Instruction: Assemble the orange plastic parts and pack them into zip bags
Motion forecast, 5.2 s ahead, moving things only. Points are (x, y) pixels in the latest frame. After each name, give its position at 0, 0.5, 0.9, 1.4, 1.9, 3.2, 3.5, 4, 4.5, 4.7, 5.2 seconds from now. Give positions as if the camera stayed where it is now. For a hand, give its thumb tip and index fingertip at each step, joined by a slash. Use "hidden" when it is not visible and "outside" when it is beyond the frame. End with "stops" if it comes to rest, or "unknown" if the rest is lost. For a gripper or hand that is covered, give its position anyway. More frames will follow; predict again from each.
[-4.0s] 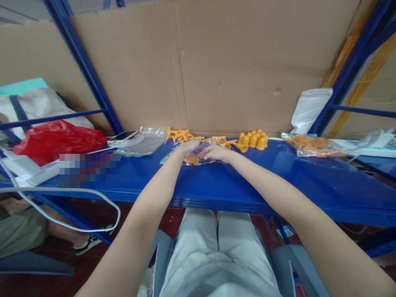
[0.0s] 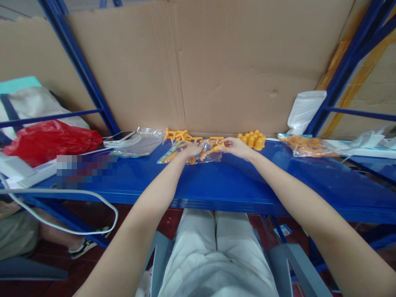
clear zip bag with colorful header: (191, 153) (190, 154) (190, 154) (189, 155) (195, 155) (205, 158) stops
orange plastic horn-shaped part with handle: (217, 148) (216, 149) (217, 148) (218, 147) (221, 147) (211, 147) (210, 149) stops
orange plastic horn-shaped part with handle: hidden hidden hidden hidden hidden hidden hidden (220, 144) (221, 145) (224, 145) (230, 132)
orange plastic horn-shaped part with handle: hidden hidden hidden hidden hidden hidden hidden (214, 141) (214, 141) (214, 141) (221, 139)
right hand: (217, 149)/(216, 145) (215, 152)/(217, 148) (217, 151)/(217, 148) (217, 151)/(216, 146) (220, 152)/(216, 149) (213, 153)/(212, 151) (213, 155)/(206, 150) (236, 141)/(227, 140) (227, 152)/(224, 146) (227, 151)/(229, 146) (230, 136)/(232, 131)

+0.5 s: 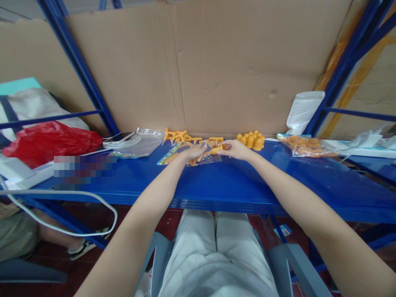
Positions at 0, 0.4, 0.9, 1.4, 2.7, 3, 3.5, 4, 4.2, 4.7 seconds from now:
clear zip bag with colorful header: (190, 154) (189, 155) (189, 155) (195, 155) (205, 158) stops
orange plastic horn-shaped part with handle: (216, 149) (216, 149) (217, 147) (220, 147) (211, 148) (209, 149) stops
orange plastic horn-shaped part with handle: hidden hidden hidden hidden hidden hidden (219, 144) (221, 145) (224, 146) (229, 133)
orange plastic horn-shaped part with handle: hidden hidden hidden hidden hidden hidden (213, 142) (213, 142) (213, 142) (221, 139)
right hand: (215, 152)/(217, 149) (216, 152)/(216, 148) (216, 151)/(216, 146) (219, 152)/(216, 150) (212, 153)/(212, 152) (213, 156)/(205, 151) (235, 141)/(226, 140) (226, 153)/(224, 146) (226, 152)/(228, 147) (229, 136)/(231, 132)

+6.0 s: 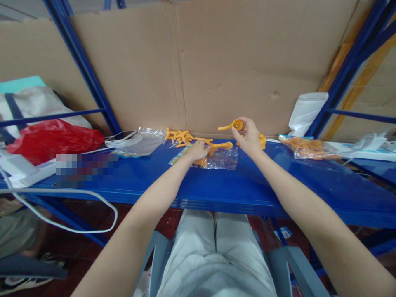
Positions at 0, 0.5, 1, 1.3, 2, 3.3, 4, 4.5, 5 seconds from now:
orange plastic horn-shaped part with handle: (233, 125) (223, 132) (212, 133) (207, 128) (222, 130) (235, 126) (233, 134) (230, 139) (242, 151)
orange plastic horn-shaped part with handle: (222, 146) (222, 146) (222, 146) (222, 146) (222, 146) (229, 138) stops
left hand: (210, 146)/(207, 142) (216, 139)/(220, 128) (213, 138)/(214, 136) (217, 129)/(214, 132) (222, 138)/(222, 140) (226, 143)/(229, 141) (219, 145)/(218, 148) (209, 141)/(212, 144) (214, 144)/(217, 146)
right hand: (232, 128)/(234, 118) (220, 138)/(219, 127) (216, 141)/(212, 127) (220, 140)/(217, 137) (226, 139)/(227, 139) (237, 134)/(238, 134) (239, 140)/(239, 139) (238, 146)/(239, 146) (253, 154)/(252, 154)

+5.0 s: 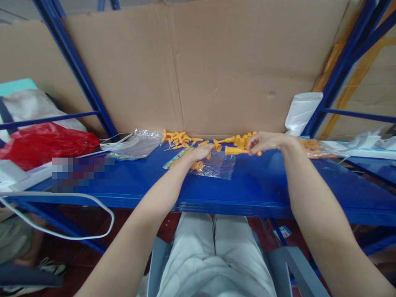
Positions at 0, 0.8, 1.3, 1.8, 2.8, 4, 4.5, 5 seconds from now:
orange plastic horn-shaped part with handle: (239, 151) (238, 157) (241, 156) (241, 157) (224, 152) (222, 153) stops
left hand: (211, 145)/(214, 146) (224, 164)/(218, 160) (223, 168)/(221, 161) (221, 157)/(223, 157) (211, 140)/(212, 143) (211, 146)/(212, 150) (211, 145)/(212, 149) (212, 148)/(213, 150)
right hand: (250, 154)/(249, 154) (250, 159)/(248, 160) (255, 156)/(254, 159) (254, 158)/(253, 160) (231, 159)/(232, 158) (229, 157)/(229, 154) (231, 154)/(229, 153) (229, 154)/(225, 154)

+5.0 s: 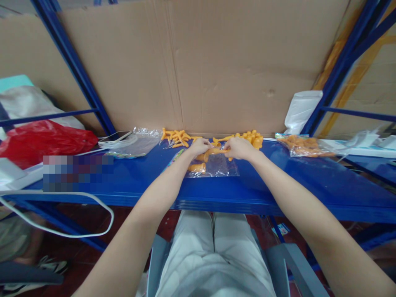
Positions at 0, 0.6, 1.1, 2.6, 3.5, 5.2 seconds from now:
clear zip bag with colorful header: (205, 164) (204, 163) (203, 162) (201, 161) (200, 160) (203, 155)
right hand: (228, 153)/(224, 153) (217, 154)/(215, 153) (216, 151)/(215, 155) (214, 159)/(211, 145) (212, 158)/(217, 161) (212, 153)/(216, 158)

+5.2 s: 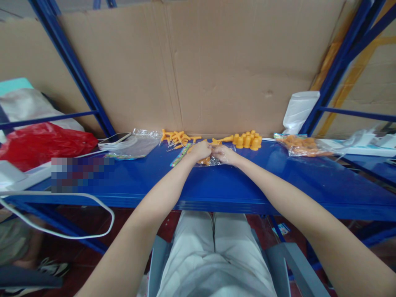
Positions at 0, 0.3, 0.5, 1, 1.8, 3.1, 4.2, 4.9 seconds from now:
orange plastic horn-shaped part with handle: (225, 139) (225, 139) (225, 139) (225, 139) (225, 139) (223, 140) (212, 135) (220, 138)
left hand: (208, 147)/(209, 150) (208, 147)/(208, 149) (208, 147)/(208, 148) (207, 148)/(209, 149) (203, 147)/(204, 148) (205, 149)/(205, 151) (207, 148)/(207, 151) (221, 139)/(220, 134)
right hand: (212, 154)/(215, 158) (211, 158)/(205, 158) (211, 158)/(203, 156) (217, 157)/(217, 156) (216, 157)/(213, 158) (229, 140)/(224, 139) (214, 130)/(213, 132) (221, 133)/(219, 137)

